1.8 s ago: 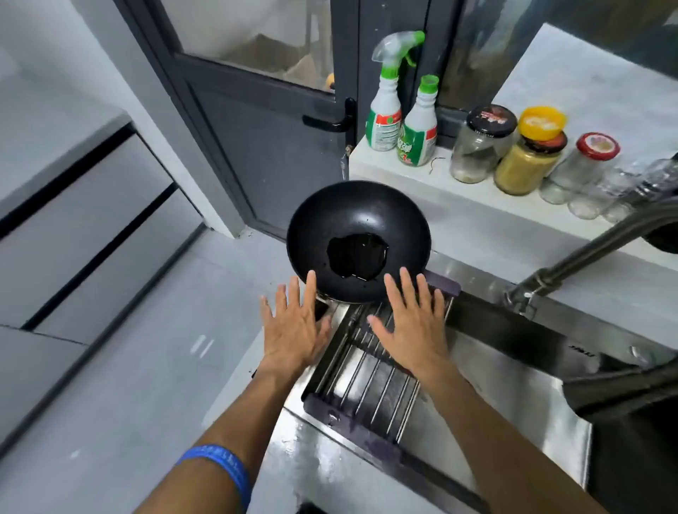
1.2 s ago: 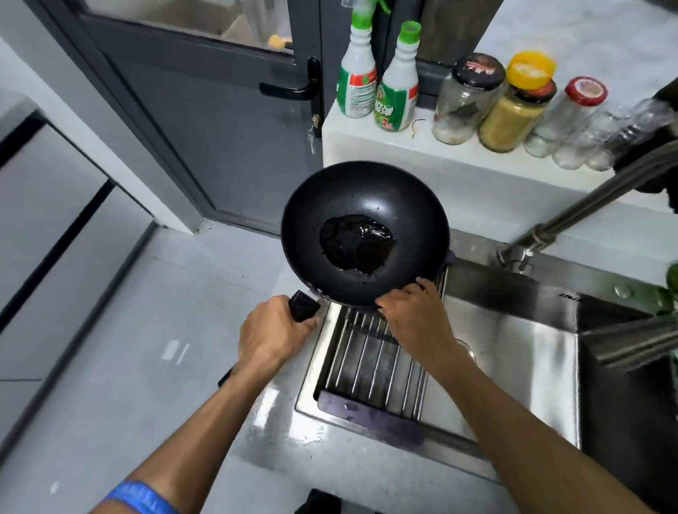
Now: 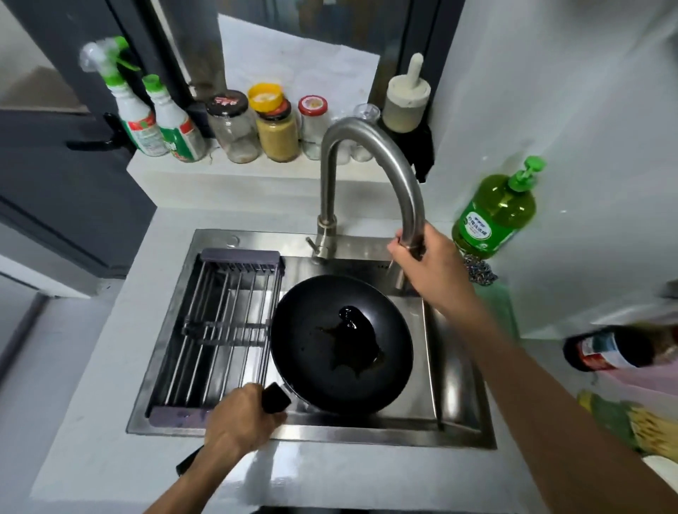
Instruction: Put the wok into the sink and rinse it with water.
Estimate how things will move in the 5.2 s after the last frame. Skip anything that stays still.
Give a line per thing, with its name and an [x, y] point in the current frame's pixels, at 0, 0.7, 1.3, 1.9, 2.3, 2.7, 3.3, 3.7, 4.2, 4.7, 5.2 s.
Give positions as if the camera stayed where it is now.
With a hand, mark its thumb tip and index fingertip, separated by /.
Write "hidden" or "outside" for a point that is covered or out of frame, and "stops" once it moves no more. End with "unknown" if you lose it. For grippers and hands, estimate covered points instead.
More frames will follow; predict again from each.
black wok: [341, 344] [354, 334] [347, 332] [347, 332] [341, 339] stops
steel faucet spout with pull-out spray head: [404, 267] [409, 265] [409, 266] [419, 278] [406, 298] [401, 303] [369, 277] [385, 264] [412, 277] [404, 300] [389, 282]
left hand: [286, 410]/[265, 408] [308, 388]/[291, 376] [319, 232]/[314, 241] [299, 335]/[295, 333] [251, 425]/[262, 402] [256, 427]/[259, 399] [257, 426]/[252, 405] stops
right hand: [390, 244]/[397, 243] [393, 246]/[395, 235] [394, 252]/[395, 240] [403, 270]/[407, 266] [391, 288]/[403, 302] [381, 291]/[395, 308] [355, 268]/[359, 282] [374, 259]/[373, 259] [395, 270]/[404, 282] [386, 292]/[397, 303] [375, 277]/[379, 286]

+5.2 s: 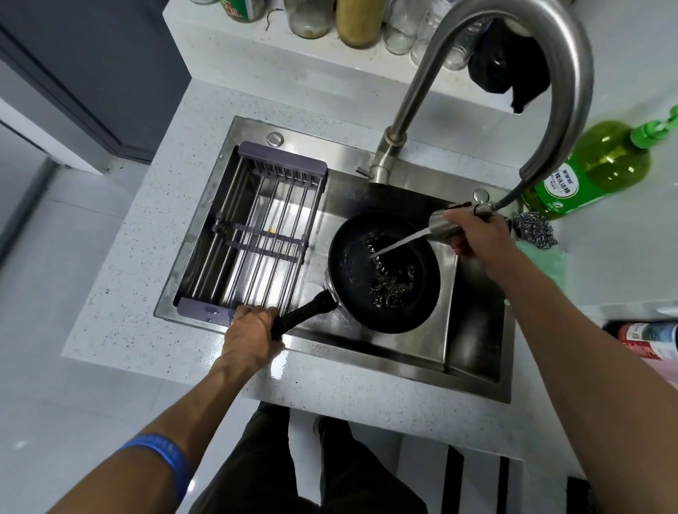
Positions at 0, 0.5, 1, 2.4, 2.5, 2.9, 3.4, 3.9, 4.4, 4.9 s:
steel faucet spout with pull-out spray head: [449, 223] [460, 236] [428, 214] [429, 208] [436, 206] [467, 225] [446, 256] [412, 225] [427, 211] [453, 209]
right hand: [445, 213]/[445, 224] [453, 222]/[457, 236] [421, 207]/[418, 220] [424, 203]/[422, 214] [433, 201]/[431, 210] [460, 221]/[465, 237] [439, 238]/[442, 255] [408, 211]/[406, 231] [422, 203]/[422, 214] [444, 210]/[447, 219]

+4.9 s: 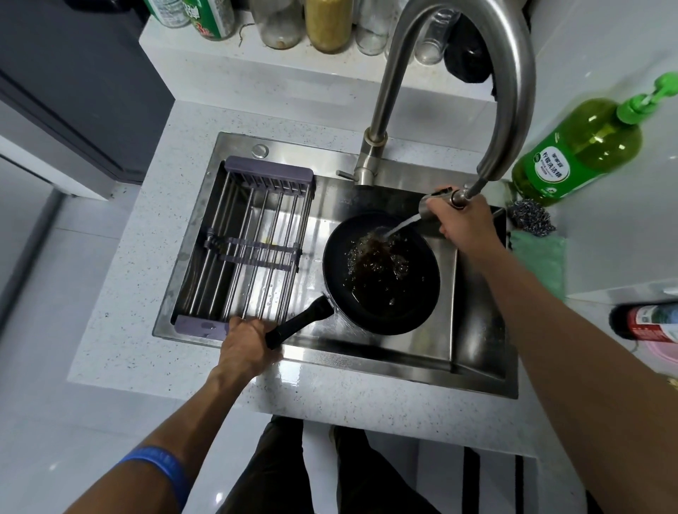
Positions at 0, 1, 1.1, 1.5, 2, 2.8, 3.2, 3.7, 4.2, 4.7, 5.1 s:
steel faucet spout with pull-out spray head: [436, 205] [423, 253] [416, 241] [438, 231] [436, 218] [430, 244] [437, 217] [426, 213] [418, 212] [407, 221] [431, 247]
right hand: [427, 207]/[432, 215] [409, 236]/[423, 251] [406, 228]/[412, 244] [427, 219]/[433, 235] [429, 215]/[432, 229] [416, 231]/[421, 246] [429, 219]/[433, 230] [416, 212]/[416, 223] [411, 213]/[412, 221] [399, 219]/[399, 230] [420, 235]/[426, 253]

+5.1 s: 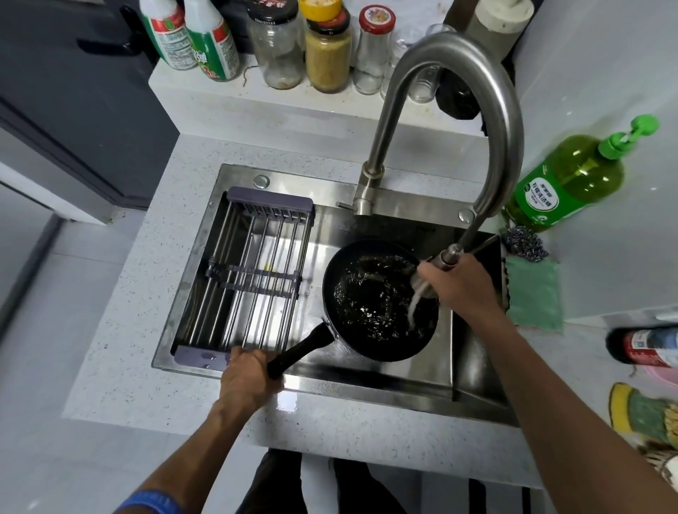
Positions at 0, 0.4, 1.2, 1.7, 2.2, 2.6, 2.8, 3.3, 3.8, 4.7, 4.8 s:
black wok: [379, 301] [378, 298] [421, 319] [396, 300] [394, 291] [389, 302] [386, 306] [391, 300] [391, 300] [386, 299] [384, 303]
steel faucet spout with pull-out spray head: [430, 277] [427, 278] [435, 288] [428, 286] [430, 280] [454, 247] [454, 244] [458, 245] [455, 241] [429, 248] [391, 253]
left hand: [283, 371]/[278, 357] [336, 350]/[330, 312] [379, 360]/[350, 363] [343, 356]/[327, 344] [347, 358]/[335, 348] [338, 352]/[326, 341] [336, 357]/[325, 341] [344, 240]/[330, 223] [337, 213]/[335, 210] [335, 344]/[330, 331] [332, 356]/[328, 337]
right hand: [419, 265]/[425, 282] [421, 265]/[424, 280] [430, 272]/[442, 285] [412, 273]/[423, 289] [418, 270]/[428, 287] [439, 232]/[455, 255] [440, 235]/[460, 256] [460, 266]/[462, 255] [451, 256]/[464, 238] [440, 272]/[437, 247] [415, 278]/[408, 251]

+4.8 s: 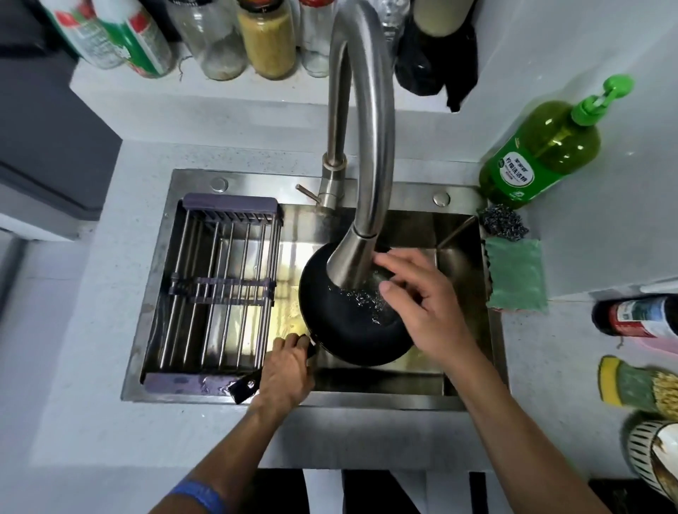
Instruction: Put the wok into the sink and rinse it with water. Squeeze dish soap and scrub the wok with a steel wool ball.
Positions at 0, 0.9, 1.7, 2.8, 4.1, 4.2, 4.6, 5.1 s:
black wok: [359, 304] [370, 306] [409, 321] [543, 182] [502, 214] [476, 232] [381, 292] [356, 298]
steel faucet spout with pull-out spray head: [352, 260] [223, 221] stops
left hand: [312, 364]/[308, 344] [321, 371]/[304, 370] [330, 391]/[322, 387] [421, 263]/[401, 238] [390, 292]/[373, 271] [374, 307]/[359, 286] [315, 357]/[308, 339] [308, 351]/[298, 332]
right hand: [382, 283]/[371, 254] [426, 328]/[438, 316] [468, 331]/[491, 290] [594, 76]/[578, 95] [601, 62]/[599, 68] [604, 59]/[606, 56] [429, 254]/[436, 240] [221, 218]/[239, 167]

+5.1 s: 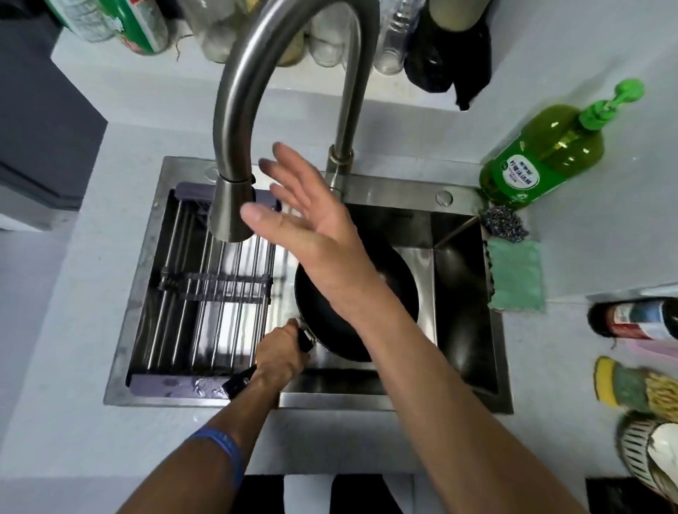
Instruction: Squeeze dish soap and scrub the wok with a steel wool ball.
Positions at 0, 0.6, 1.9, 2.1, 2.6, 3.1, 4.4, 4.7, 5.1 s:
steel faucet spout with pull-out spray head: [232, 210] [455, 228] [456, 231] [456, 231] [456, 231] [456, 231] [456, 231] hidden hidden
steel wool ball: [503, 223] hidden [473, 281] [435, 319] [363, 304] [365, 312] [363, 303] [360, 301] [326, 305]
left hand: [307, 352]/[296, 333] [308, 323]/[299, 313] [317, 193]/[319, 196] [319, 188]/[322, 192] [307, 354]/[295, 320] [308, 342]/[299, 335] [294, 357]/[289, 347] stops
right hand: [240, 207]/[257, 152] [493, 165]/[474, 153] [478, 279]/[481, 266] [438, 317]/[441, 307] [370, 319]/[363, 306] [346, 331]/[352, 314] [334, 318]/[334, 305] [341, 314]/[345, 298] [319, 317]/[317, 303]

